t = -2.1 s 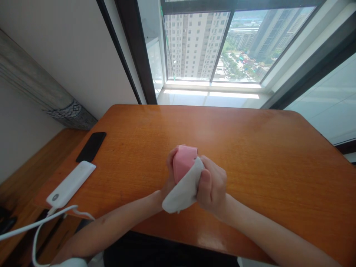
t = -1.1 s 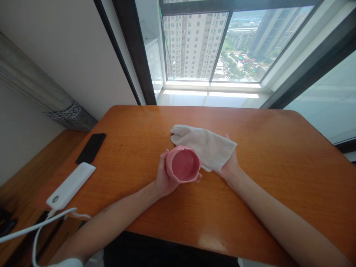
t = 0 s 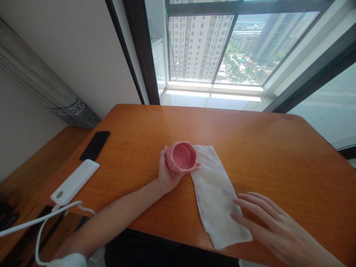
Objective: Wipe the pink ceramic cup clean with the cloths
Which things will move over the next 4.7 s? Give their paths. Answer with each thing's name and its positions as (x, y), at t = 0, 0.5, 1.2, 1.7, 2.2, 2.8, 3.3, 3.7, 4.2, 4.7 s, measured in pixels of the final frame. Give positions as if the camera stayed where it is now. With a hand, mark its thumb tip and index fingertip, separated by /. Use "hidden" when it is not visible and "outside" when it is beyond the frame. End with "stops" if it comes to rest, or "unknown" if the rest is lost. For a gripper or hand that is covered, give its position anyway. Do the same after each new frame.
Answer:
pink faceted ceramic cup: (181, 157) (180, 156) (183, 157) (180, 160) (184, 171) (189, 169) (191, 179) (192, 175) (177, 178) (189, 166)
white cloth: (217, 197) (213, 168) (238, 139) (189, 174) (202, 181) (200, 186) (203, 173) (210, 191) (234, 172) (215, 217)
left hand: (168, 145)/(186, 146) (165, 145)/(180, 144) (167, 145)/(189, 147) (172, 163)/(181, 146) (184, 195)/(180, 155) (184, 156)/(202, 160) (187, 155)/(202, 176) (195, 201)/(189, 160) (172, 189)/(171, 153) (169, 151)/(191, 154)
right hand: (252, 222)/(230, 217) (225, 159)/(226, 160) (247, 147)/(235, 147) (180, 180)/(184, 186) (200, 175)/(189, 177) (201, 186)/(196, 186) (214, 183)/(190, 193) (205, 190)/(199, 195) (235, 181)/(231, 177) (196, 179)/(190, 180)

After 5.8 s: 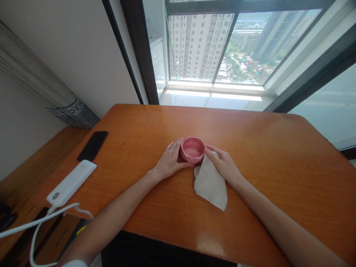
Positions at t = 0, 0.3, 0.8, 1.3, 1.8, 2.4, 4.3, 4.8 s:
white cloth: (211, 183) (211, 180) (186, 179) (172, 188) (176, 201) (173, 203) (184, 213) (185, 207)
left hand: (194, 166)/(186, 139) (193, 171)/(194, 163) (158, 177)/(169, 179) (147, 197)/(154, 192) (138, 212)/(146, 203) (185, 249)/(173, 220) (152, 174)/(155, 166) (131, 234)/(141, 241)
right hand: (206, 149)/(202, 145) (226, 167)/(219, 160) (212, 216)/(202, 222) (184, 209)/(177, 209) (214, 212)/(221, 217) (196, 227)/(190, 227) (223, 184)/(222, 170) outside/(222, 260)

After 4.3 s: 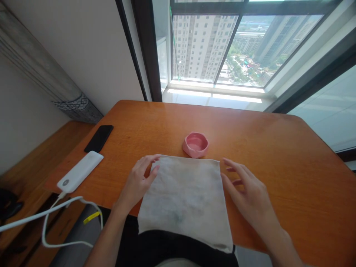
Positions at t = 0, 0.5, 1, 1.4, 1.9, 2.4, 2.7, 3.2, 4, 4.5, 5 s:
white cloth: (186, 200) (186, 198) (187, 199) (189, 180) (188, 179) (187, 177) (186, 175) (183, 176) (182, 179) (160, 101) (167, 183)
left hand: (157, 165)/(159, 158) (135, 221)/(144, 228) (139, 219)/(145, 218) (159, 159)/(158, 164) (158, 157)/(157, 160) (155, 157)/(154, 153) (183, 179)/(183, 161) (156, 176)/(153, 164) (149, 180)/(149, 178) (138, 100)/(137, 98) (152, 216)/(161, 216)
right hand: (224, 175)/(223, 163) (238, 248)/(220, 244) (241, 225)/(241, 231) (219, 169)/(223, 172) (216, 162)/(217, 165) (218, 161)/(217, 158) (196, 186)/(192, 165) (198, 186)/(194, 165) (159, 164)/(158, 162) (177, 92)/(174, 88) (193, 206)/(186, 207)

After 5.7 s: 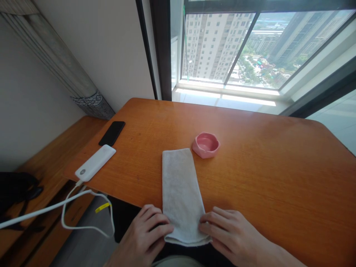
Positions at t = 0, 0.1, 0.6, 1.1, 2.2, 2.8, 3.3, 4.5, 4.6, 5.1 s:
pink faceted ceramic cup: (206, 145) (206, 145) (206, 145) (206, 145) (206, 145) (206, 145) (206, 145) (220, 142) (221, 142) (250, 139)
white cloth: (182, 197) (183, 197) (183, 197) (173, 169) (180, 184) (177, 170) (176, 171) (189, 148) stops
left hand: (161, 232)/(175, 235) (157, 233)/(173, 234) (167, 156)/(164, 157) (159, 135)/(155, 139) (163, 213)/(167, 213) (164, 156)/(164, 158) (173, 170)/(173, 152) (202, 154)/(203, 138) (198, 148)/(202, 137) (173, 128)/(177, 127)
right hand: (208, 240)/(199, 234) (206, 249)/(199, 233) (193, 167)/(192, 157) (188, 137)/(188, 143) (204, 209)/(197, 208) (188, 154)/(185, 153) (177, 173)/(174, 156) (212, 150)/(230, 129) (212, 150)/(230, 130) (237, 146)/(275, 128)

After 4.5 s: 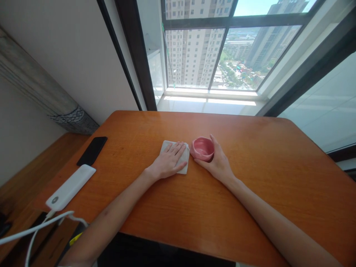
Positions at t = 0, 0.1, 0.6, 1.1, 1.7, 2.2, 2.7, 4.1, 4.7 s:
pink faceted ceramic cup: (202, 149) (203, 149) (228, 144) (245, 145) (268, 147) stops
white cloth: (175, 157) (176, 156) (174, 156) (174, 156) (174, 154) (220, 174) (303, 174) (295, 181) (295, 181)
left hand: (187, 163)/(188, 147) (182, 157)/(186, 146) (157, 139)/(162, 137) (159, 141)/(165, 140) (157, 140)/(163, 139) (158, 140)/(165, 141) (159, 140)/(165, 142) (165, 148)/(167, 141) (164, 143)/(167, 141)
right hand: (196, 159)/(211, 136) (196, 158)/(211, 136) (218, 151)/(249, 132) unknown

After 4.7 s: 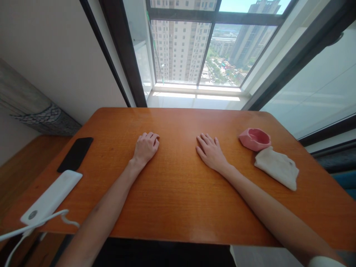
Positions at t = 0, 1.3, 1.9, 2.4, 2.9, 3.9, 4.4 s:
pink faceted ceramic cup: (255, 139) (255, 139) (255, 139) (255, 139) (255, 139) (181, 148) (182, 149)

